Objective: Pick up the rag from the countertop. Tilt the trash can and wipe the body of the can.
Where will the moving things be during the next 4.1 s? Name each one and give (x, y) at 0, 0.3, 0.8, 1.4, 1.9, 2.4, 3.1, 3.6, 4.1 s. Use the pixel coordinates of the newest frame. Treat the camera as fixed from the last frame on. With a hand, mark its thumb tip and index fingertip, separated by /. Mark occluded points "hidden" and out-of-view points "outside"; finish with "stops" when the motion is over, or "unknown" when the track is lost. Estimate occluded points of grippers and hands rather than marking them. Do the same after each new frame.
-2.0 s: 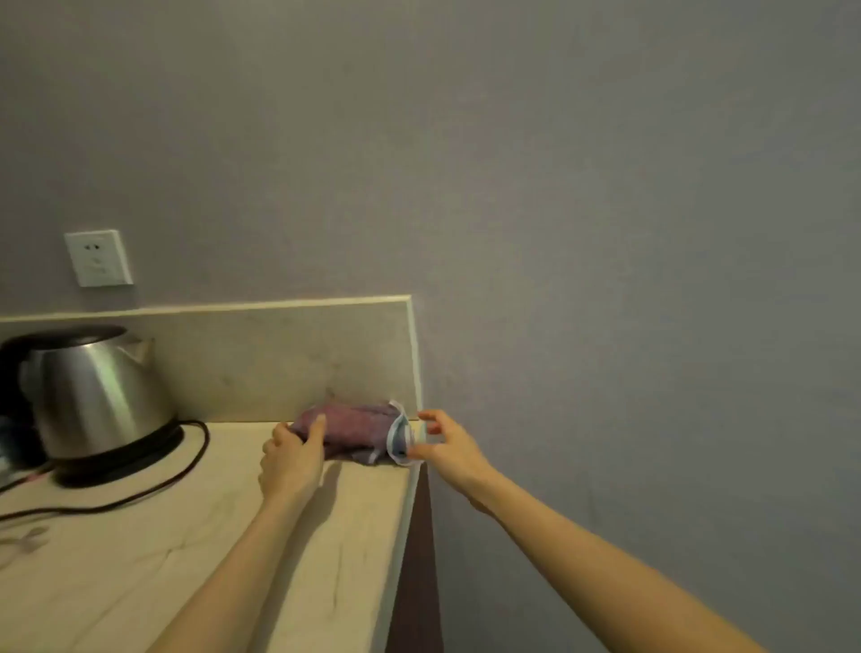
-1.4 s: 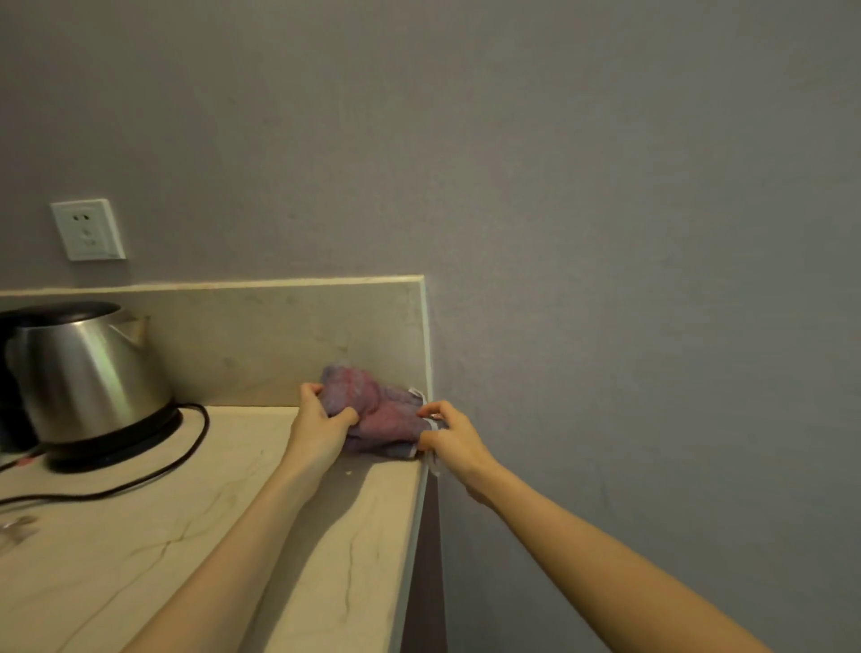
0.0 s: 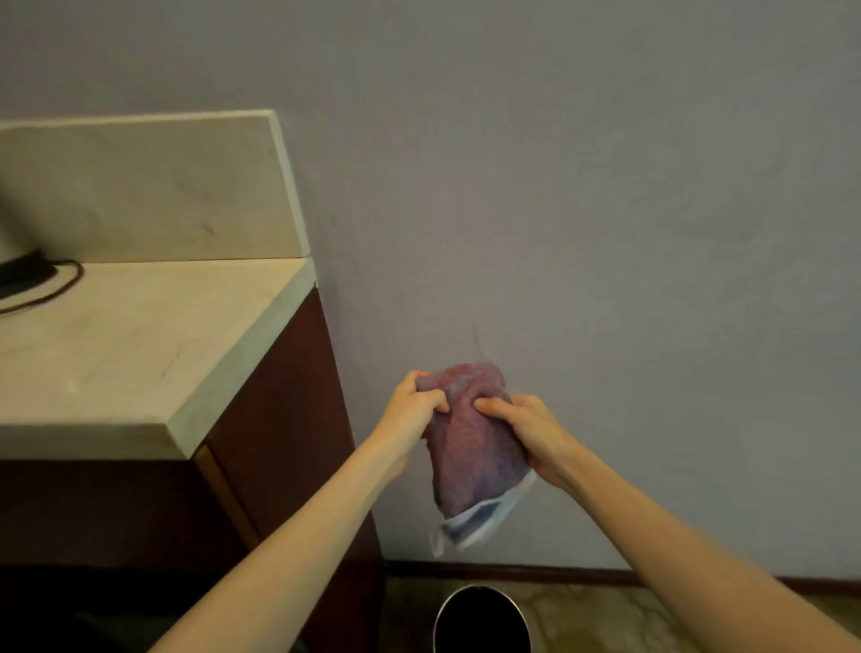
purple rag with white trim: (475, 454) (493, 532) (496, 622) (519, 647) outside outside outside (512, 647) outside
black trash can with silver rim: (482, 626) (482, 626) (482, 626) (482, 626) outside outside outside outside outside
left hand: (444, 409)/(442, 388) (467, 487)/(464, 467) (470, 582)/(471, 564) (495, 614)/(489, 595) outside outside (428, 626)/(434, 639) (431, 636)/(442, 640) (427, 618)/(434, 628)
right hand: (471, 406)/(472, 420) (489, 484)/(488, 492) (480, 593)/(481, 584) (512, 624)/(511, 621) outside outside (511, 637)/(525, 636) (495, 616)/(504, 617) outside/(507, 629)

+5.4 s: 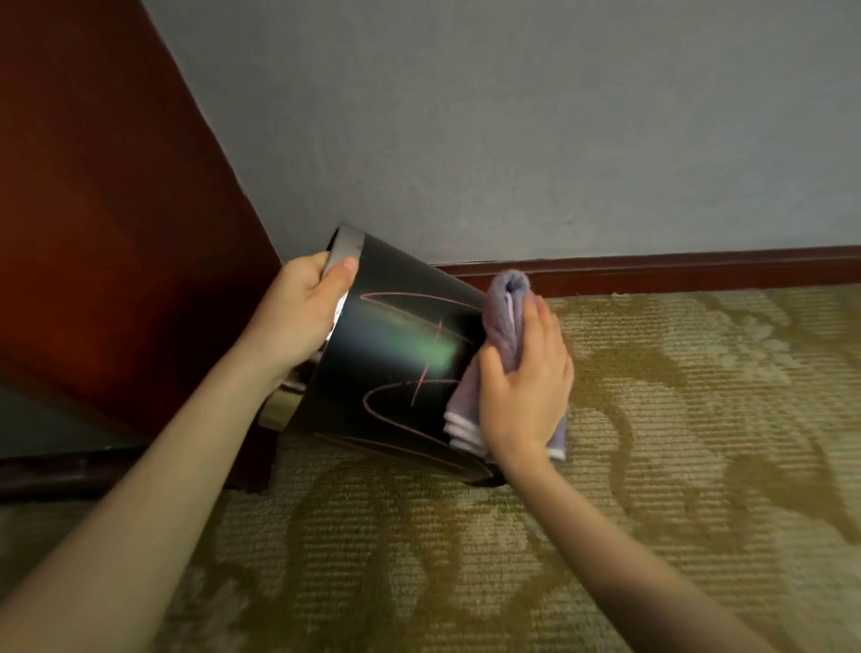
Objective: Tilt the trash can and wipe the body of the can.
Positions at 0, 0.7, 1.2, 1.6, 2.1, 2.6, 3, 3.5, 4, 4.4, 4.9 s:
purple rag with white trim: (496, 366) (521, 331) (501, 352) (502, 362) (528, 330) (490, 353) (503, 356) (529, 345) (489, 356) (503, 324) (476, 330)
black trash can with silver rim: (397, 359) (429, 364) (411, 358) (416, 355) (439, 361) (420, 357) (421, 358) (437, 361) (420, 353) (436, 367) (438, 358)
left hand: (348, 251)/(354, 285) (383, 269)/(389, 298) (365, 244)/(369, 277) (385, 248)/(379, 284) (396, 261)/(385, 298) (384, 243)/(374, 280) (395, 254)/(390, 288) (397, 256)/(387, 295) (393, 249)/(386, 283) (403, 268)/(400, 299) (415, 243)/(399, 282)
right hand: (490, 347)/(525, 297) (487, 275)/(492, 284) (499, 309)/(514, 279) (502, 318)/(515, 293) (495, 274)/(501, 283) (486, 320)/(520, 281) (503, 290)/(502, 288) (516, 282)/(522, 281) (490, 311)/(509, 276) (473, 263)/(479, 284) (474, 288)/(495, 256)

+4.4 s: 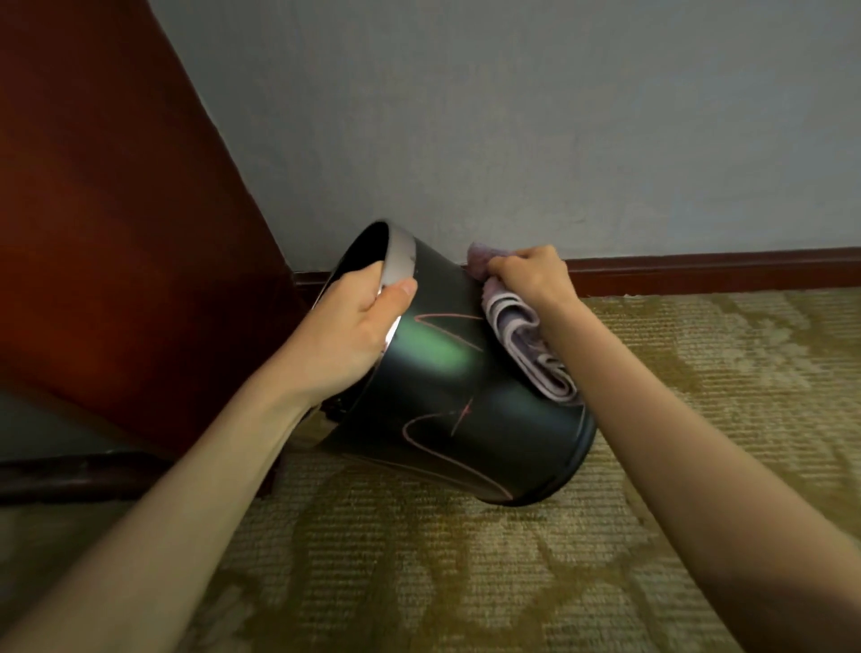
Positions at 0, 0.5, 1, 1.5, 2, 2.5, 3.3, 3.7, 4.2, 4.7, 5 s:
purple rag with white trim: (515, 327) (488, 334) (500, 338) (501, 317) (461, 337) (469, 298) (447, 324) (481, 287) (448, 296) (413, 303) (435, 285)
black trash can with silver rim: (447, 373) (449, 363) (449, 365) (444, 369) (447, 369) (437, 365) (437, 362) (443, 364) (440, 366) (423, 366) (428, 361)
left hand: (413, 269)/(410, 301) (425, 244)/(409, 283) (443, 255)/(416, 286) (422, 261)/(408, 304) (394, 247)/(381, 287) (387, 254)/(393, 291) (384, 245)/(383, 276) (425, 251)/(425, 293) (394, 245)/(394, 281) (360, 249)/(357, 280) (372, 247)/(368, 280)
right hand: (484, 264)/(490, 285) (487, 291)/(508, 257) (497, 265)/(496, 287) (477, 254)/(480, 264) (443, 311)/(476, 256) (429, 236)/(440, 249) (436, 276)/(445, 235) (437, 224)/(454, 234) (439, 233)/(440, 222) (400, 241)/(405, 242) (413, 217)/(421, 226)

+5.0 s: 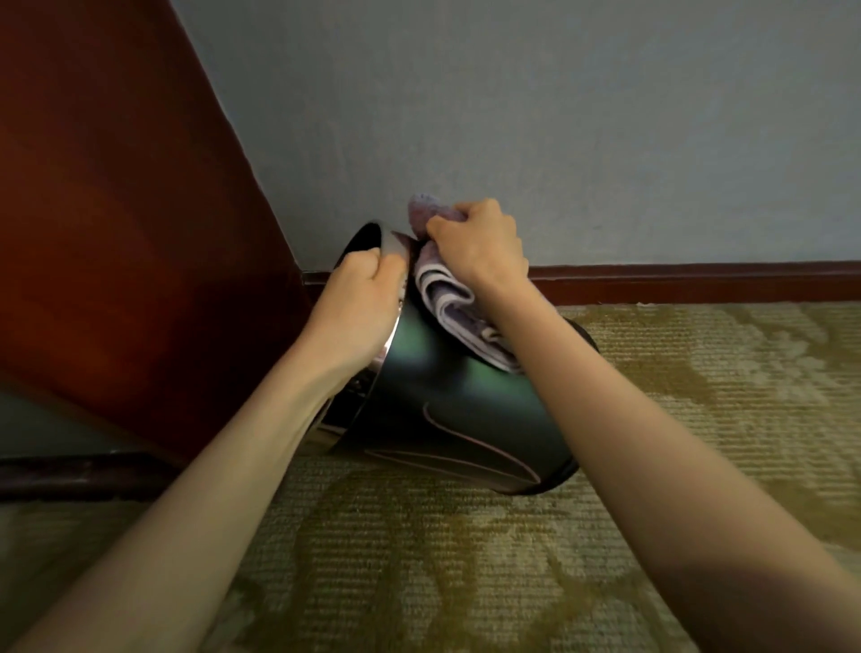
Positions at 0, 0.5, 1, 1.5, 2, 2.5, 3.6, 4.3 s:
purple rag with white trim: (451, 289) (477, 331) (545, 332) (527, 366) (561, 359) (585, 365) (613, 338) (610, 370)
black trash can with silver rim: (445, 369) (446, 366) (461, 373) (429, 368) (449, 373) (485, 379) (397, 422) (453, 403)
left hand: (390, 250)/(386, 285) (392, 238)/(387, 280) (431, 251)/(424, 296) (379, 245)/(384, 288) (408, 249)/(423, 281) (465, 311)/(460, 310) (346, 268)/(319, 323) (472, 329)/(442, 364)
right hand: (431, 220)/(437, 229) (463, 293)/(476, 253) (521, 267)/(522, 281) (511, 339)/(535, 291) (549, 295)/(547, 290) (574, 302)/(570, 298) (624, 280)/(624, 282) (621, 311)/(607, 303)

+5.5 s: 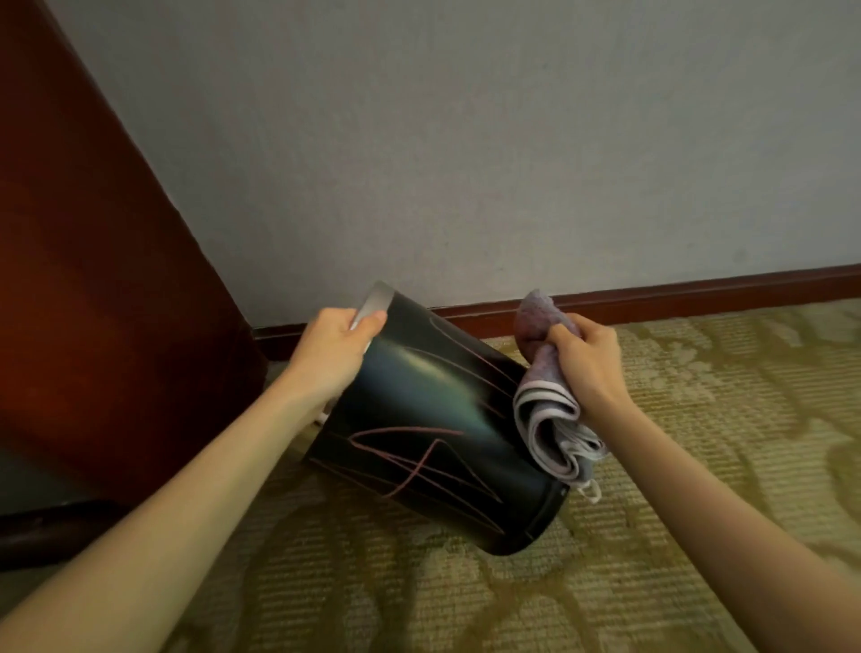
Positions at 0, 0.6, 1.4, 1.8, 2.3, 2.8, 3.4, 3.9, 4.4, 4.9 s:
purple rag with white trim: (549, 390) (513, 405) (518, 433) (538, 409) (501, 420) (500, 392) (491, 391) (518, 401) (518, 384) (487, 399)
black trash can with silver rim: (429, 420) (423, 419) (441, 411) (454, 420) (440, 410) (429, 419) (441, 422) (460, 420) (457, 424) (451, 423)
left hand: (379, 307)/(379, 341) (368, 316)/(370, 347) (397, 297)/(387, 336) (420, 311)/(399, 350) (394, 298)/(380, 337) (392, 313)/(385, 346) (383, 315)/(366, 355) (437, 311)/(413, 349) (430, 317)/(402, 356) (413, 317)/(401, 352)
right hand: (552, 335)/(540, 339) (495, 344)/(497, 333) (503, 406)/(531, 370) (529, 336)/(523, 344) (484, 386)/(510, 352) (486, 325)/(481, 331) (474, 340)/(486, 311) (511, 333)/(502, 330) (500, 325)/(495, 319) (472, 350)/(487, 316)

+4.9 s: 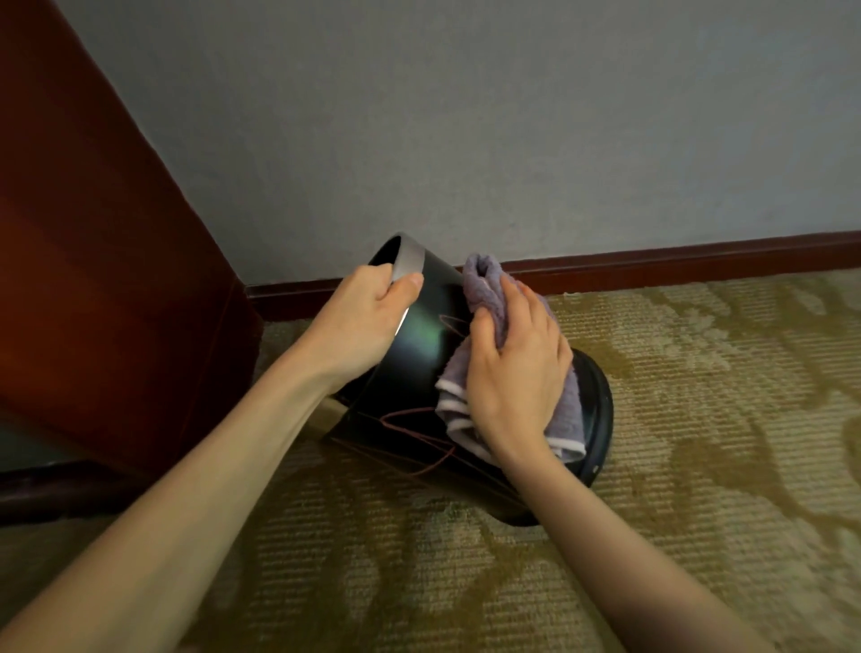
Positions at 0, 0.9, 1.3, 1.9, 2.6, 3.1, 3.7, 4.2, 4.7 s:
purple rag with white trim: (498, 364) (491, 323) (471, 337) (498, 296) (450, 350) (465, 329) (542, 353) (527, 360) (509, 332)
black trash can with silver rim: (457, 388) (459, 387) (454, 384) (455, 390) (439, 384) (423, 392) (444, 390) (451, 376) (436, 361)
left hand: (418, 270)/(404, 310) (428, 258)/(408, 298) (408, 257)/(396, 299) (431, 279)/(406, 325) (379, 271)/(367, 314) (358, 287)/(366, 328) (385, 267)/(379, 312) (403, 241)/(384, 278) (346, 336)/(349, 360)
right hand: (482, 309)/(500, 272) (466, 269)/(469, 243) (438, 290)/(450, 251) (446, 250)/(446, 263) (413, 312)/(438, 269) (437, 268)/(438, 278) (521, 298)/(516, 300) (503, 329)/(524, 287) (490, 289)/(498, 262)

